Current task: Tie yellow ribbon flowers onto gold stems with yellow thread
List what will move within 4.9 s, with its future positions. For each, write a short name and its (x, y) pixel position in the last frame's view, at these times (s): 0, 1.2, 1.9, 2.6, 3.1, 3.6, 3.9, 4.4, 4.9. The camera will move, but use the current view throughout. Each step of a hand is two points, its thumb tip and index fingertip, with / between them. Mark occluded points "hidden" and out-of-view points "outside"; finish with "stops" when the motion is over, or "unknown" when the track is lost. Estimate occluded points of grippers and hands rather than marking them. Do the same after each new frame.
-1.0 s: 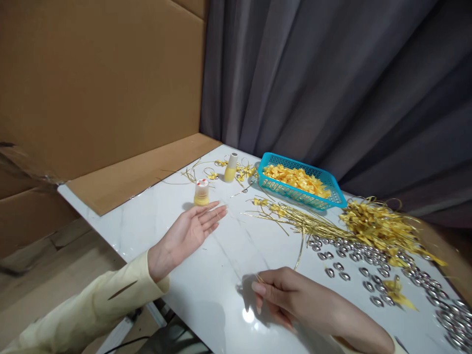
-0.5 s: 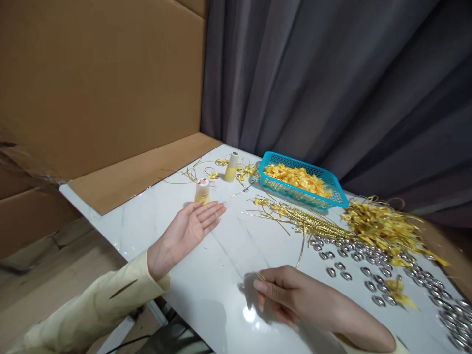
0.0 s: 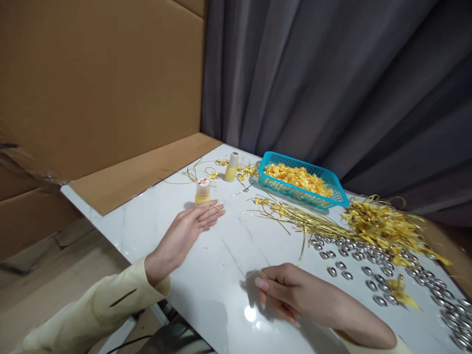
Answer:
yellow thread strand: (237, 264) (236, 264) (235, 263) (236, 250) (235, 250) (252, 249) (256, 248) (256, 246) (256, 243)
left hand: (207, 205)/(220, 203) (216, 207)/(216, 197) (219, 211)/(221, 206) (181, 197)/(176, 199) (212, 205)/(225, 205) (234, 240)/(229, 239) (240, 235)/(241, 237) (238, 232)/(236, 240) (224, 213)/(223, 223)
right hand: (250, 277)/(263, 307) (248, 279)/(263, 310) (247, 279)/(262, 311) (252, 276)/(267, 306) (254, 272)/(267, 302) (264, 257)/(276, 283) (267, 252)/(278, 276) (273, 247)/(283, 270) (275, 255)/(292, 277)

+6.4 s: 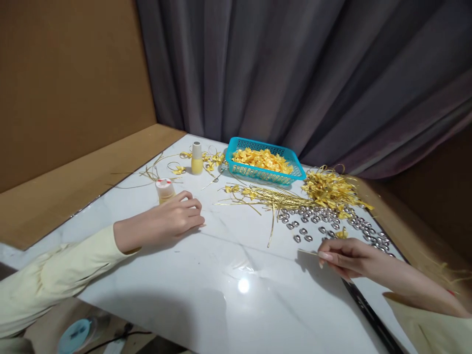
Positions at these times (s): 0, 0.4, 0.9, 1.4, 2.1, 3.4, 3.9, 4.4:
yellow thread strand: (260, 242) (259, 240) (259, 238) (257, 238) (261, 239) (298, 243) (270, 235) (275, 251)
left hand: (201, 222)/(196, 230) (199, 219)/(196, 227) (201, 221)/(196, 226) (197, 220)/(190, 227) (208, 226)/(202, 232) (253, 232)/(248, 244) (189, 207)/(189, 209) (186, 215)/(185, 209)
right hand: (318, 249)/(328, 270) (317, 249)/(321, 266) (317, 246)/(321, 264) (316, 246)/(321, 263) (314, 246)/(321, 265) (345, 240)/(358, 269) (347, 247)/(358, 273) (368, 268)/(381, 296)

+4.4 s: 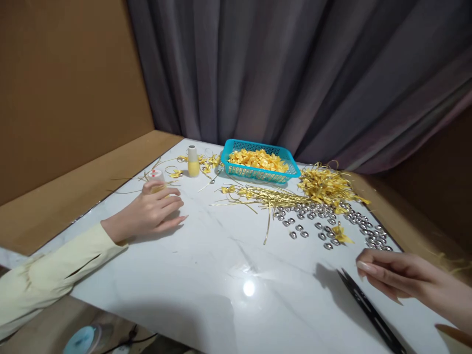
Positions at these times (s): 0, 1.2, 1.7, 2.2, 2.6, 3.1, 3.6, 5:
yellow thread strand: (271, 248) (293, 260) (280, 255) (280, 258) (280, 257) (280, 255) (280, 253) (272, 249)
left hand: (182, 215)/(181, 210) (239, 247)/(225, 256) (226, 242)/(221, 249) (225, 242)/(224, 242) (223, 242)/(222, 243) (218, 235)/(219, 235) (216, 233)/(216, 233) (203, 225)/(196, 230)
right hand: (358, 259)/(375, 287) (354, 266)/(371, 289) (335, 261)/(357, 283) (339, 261)/(354, 285) (339, 262)/(358, 285) (342, 260)/(364, 284) (343, 258)/(367, 283) unknown

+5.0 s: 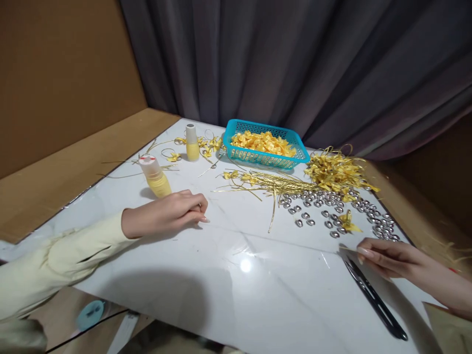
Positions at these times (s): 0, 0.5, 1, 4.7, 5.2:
yellow thread strand: (280, 239) (281, 238) (283, 236) (284, 232) (281, 228)

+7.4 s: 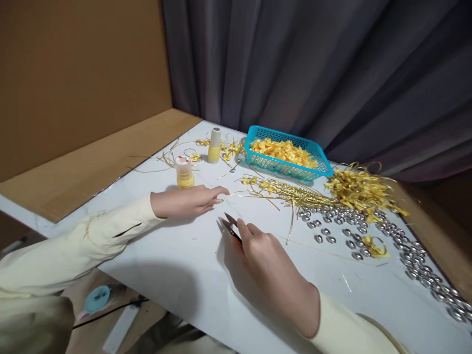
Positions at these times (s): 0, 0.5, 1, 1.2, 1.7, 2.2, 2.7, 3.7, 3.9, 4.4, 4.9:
black thread snips: (236, 232) (269, 221) (234, 213) (232, 212) (224, 213) (224, 211) (224, 209) outside hidden hidden hidden
left hand: (219, 204)/(228, 199) (236, 268)/(245, 235) (248, 292)/(253, 239) (247, 293)/(255, 238) (245, 285)/(252, 248) (244, 282)/(260, 244) (242, 281)/(256, 244) (289, 284)/(297, 252) (345, 294)/(341, 274) (378, 287)/(379, 267) (352, 302)/(348, 257)
right hand: (241, 239)/(236, 235) (261, 223)/(265, 234) (239, 216)/(240, 223) (238, 216)/(240, 222) (237, 221)/(233, 217) (239, 217)/(232, 213) (240, 215)/(231, 209) (435, 287)/(443, 295) (397, 272)/(393, 268) (393, 269)/(395, 272) (383, 282)/(392, 293)

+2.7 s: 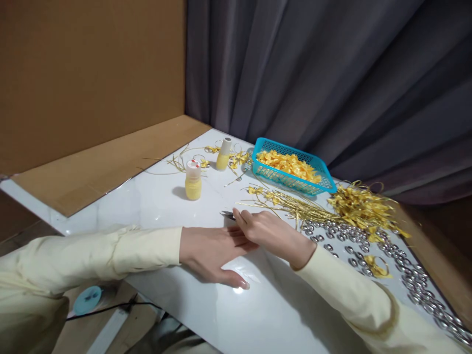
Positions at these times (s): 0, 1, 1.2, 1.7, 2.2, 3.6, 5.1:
yellow thread strand: hidden hidden hidden hidden hidden (319, 299) (449, 282)
black thread snips: (232, 216) (462, 325) hidden hidden hidden (471, 353) (471, 353)
left hand: (246, 290)/(260, 253) (293, 296)/(301, 264) (347, 311)/(343, 291) (379, 307)/(380, 287) (354, 320)/(350, 274) outside (335, 267)/(311, 274)
right hand: (245, 223)/(237, 216) (436, 313)/(444, 321) (398, 294)/(394, 289) (394, 290)/(396, 294) (384, 303)/(393, 315) outside unknown

